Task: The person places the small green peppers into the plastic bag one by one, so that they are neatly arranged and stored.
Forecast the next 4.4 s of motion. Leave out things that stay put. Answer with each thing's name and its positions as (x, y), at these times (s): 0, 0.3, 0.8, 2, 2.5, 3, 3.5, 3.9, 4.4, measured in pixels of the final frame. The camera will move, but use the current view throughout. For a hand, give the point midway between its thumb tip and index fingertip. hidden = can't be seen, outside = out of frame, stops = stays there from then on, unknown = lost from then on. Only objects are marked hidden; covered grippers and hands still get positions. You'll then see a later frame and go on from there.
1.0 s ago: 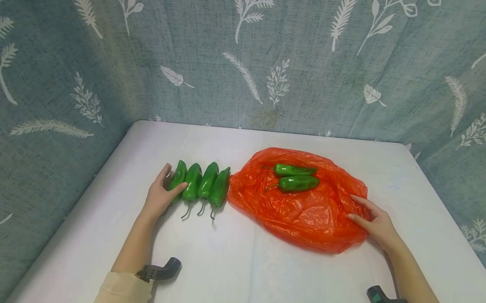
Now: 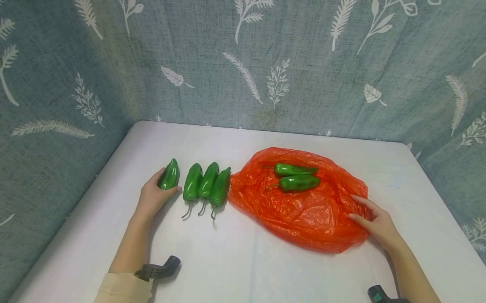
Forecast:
small green pepper: (169, 176) (169, 175) (171, 173) (180, 166) (192, 170) (208, 164) (227, 167) (245, 166) (269, 169)
left hand: (166, 177) (165, 177) (166, 174) (178, 169) (189, 172) (205, 166) (224, 169) (240, 169) (262, 170)

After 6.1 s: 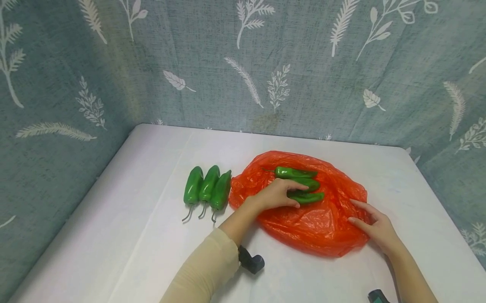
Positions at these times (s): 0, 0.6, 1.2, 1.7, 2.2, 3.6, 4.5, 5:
left hand: (297, 197) (292, 194) (278, 194) (262, 192) (241, 191) (183, 179) (193, 188) (186, 188)

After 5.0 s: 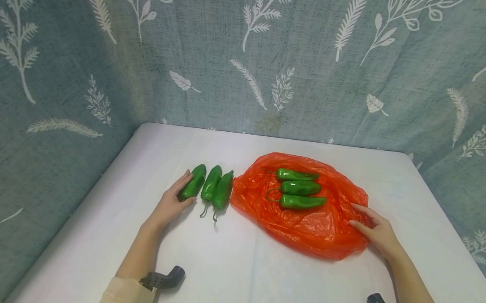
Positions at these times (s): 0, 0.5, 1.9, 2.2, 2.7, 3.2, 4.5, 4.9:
small green pepper: (194, 183) (192, 182) (217, 172) (234, 174) (255, 183) (275, 188) (300, 179) (298, 178)
left hand: (189, 186) (187, 184) (207, 178) (222, 178) (243, 185) (264, 187) (286, 178) (284, 174)

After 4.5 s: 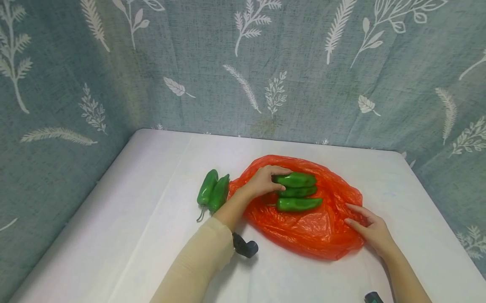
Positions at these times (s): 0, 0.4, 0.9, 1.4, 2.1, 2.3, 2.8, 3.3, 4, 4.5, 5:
left hand: (282, 179) (279, 176) (275, 175) (267, 182) (239, 177) (232, 175) (206, 176) (198, 185) (201, 193) (192, 186) (195, 184)

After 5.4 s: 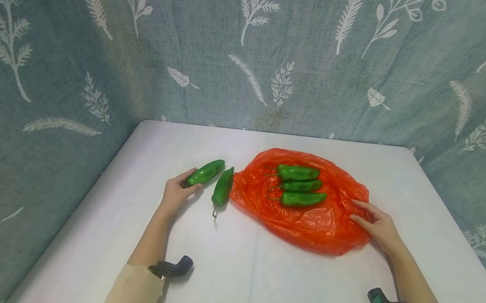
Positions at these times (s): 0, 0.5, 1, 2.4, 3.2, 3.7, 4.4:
small green pepper: (206, 173) (207, 169) (216, 163) (284, 165) (303, 187) (304, 188) (306, 192)
left hand: (194, 177) (193, 171) (201, 165) (269, 167) (290, 188) (290, 186) (277, 175)

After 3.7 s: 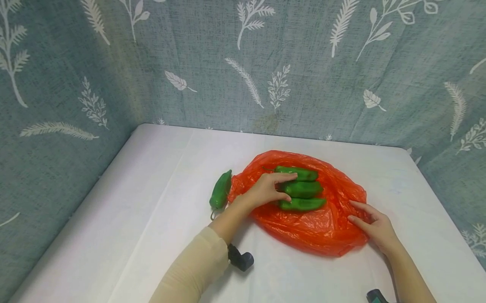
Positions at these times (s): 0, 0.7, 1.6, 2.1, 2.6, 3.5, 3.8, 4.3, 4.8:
small green pepper: (220, 190) (220, 190) (220, 190) (220, 190) (219, 189) (219, 185) (215, 181) (221, 176) (231, 173)
left hand: (287, 187) (275, 177) (249, 183) (226, 184) (218, 190) (213, 191) (208, 187) (211, 181) (218, 177)

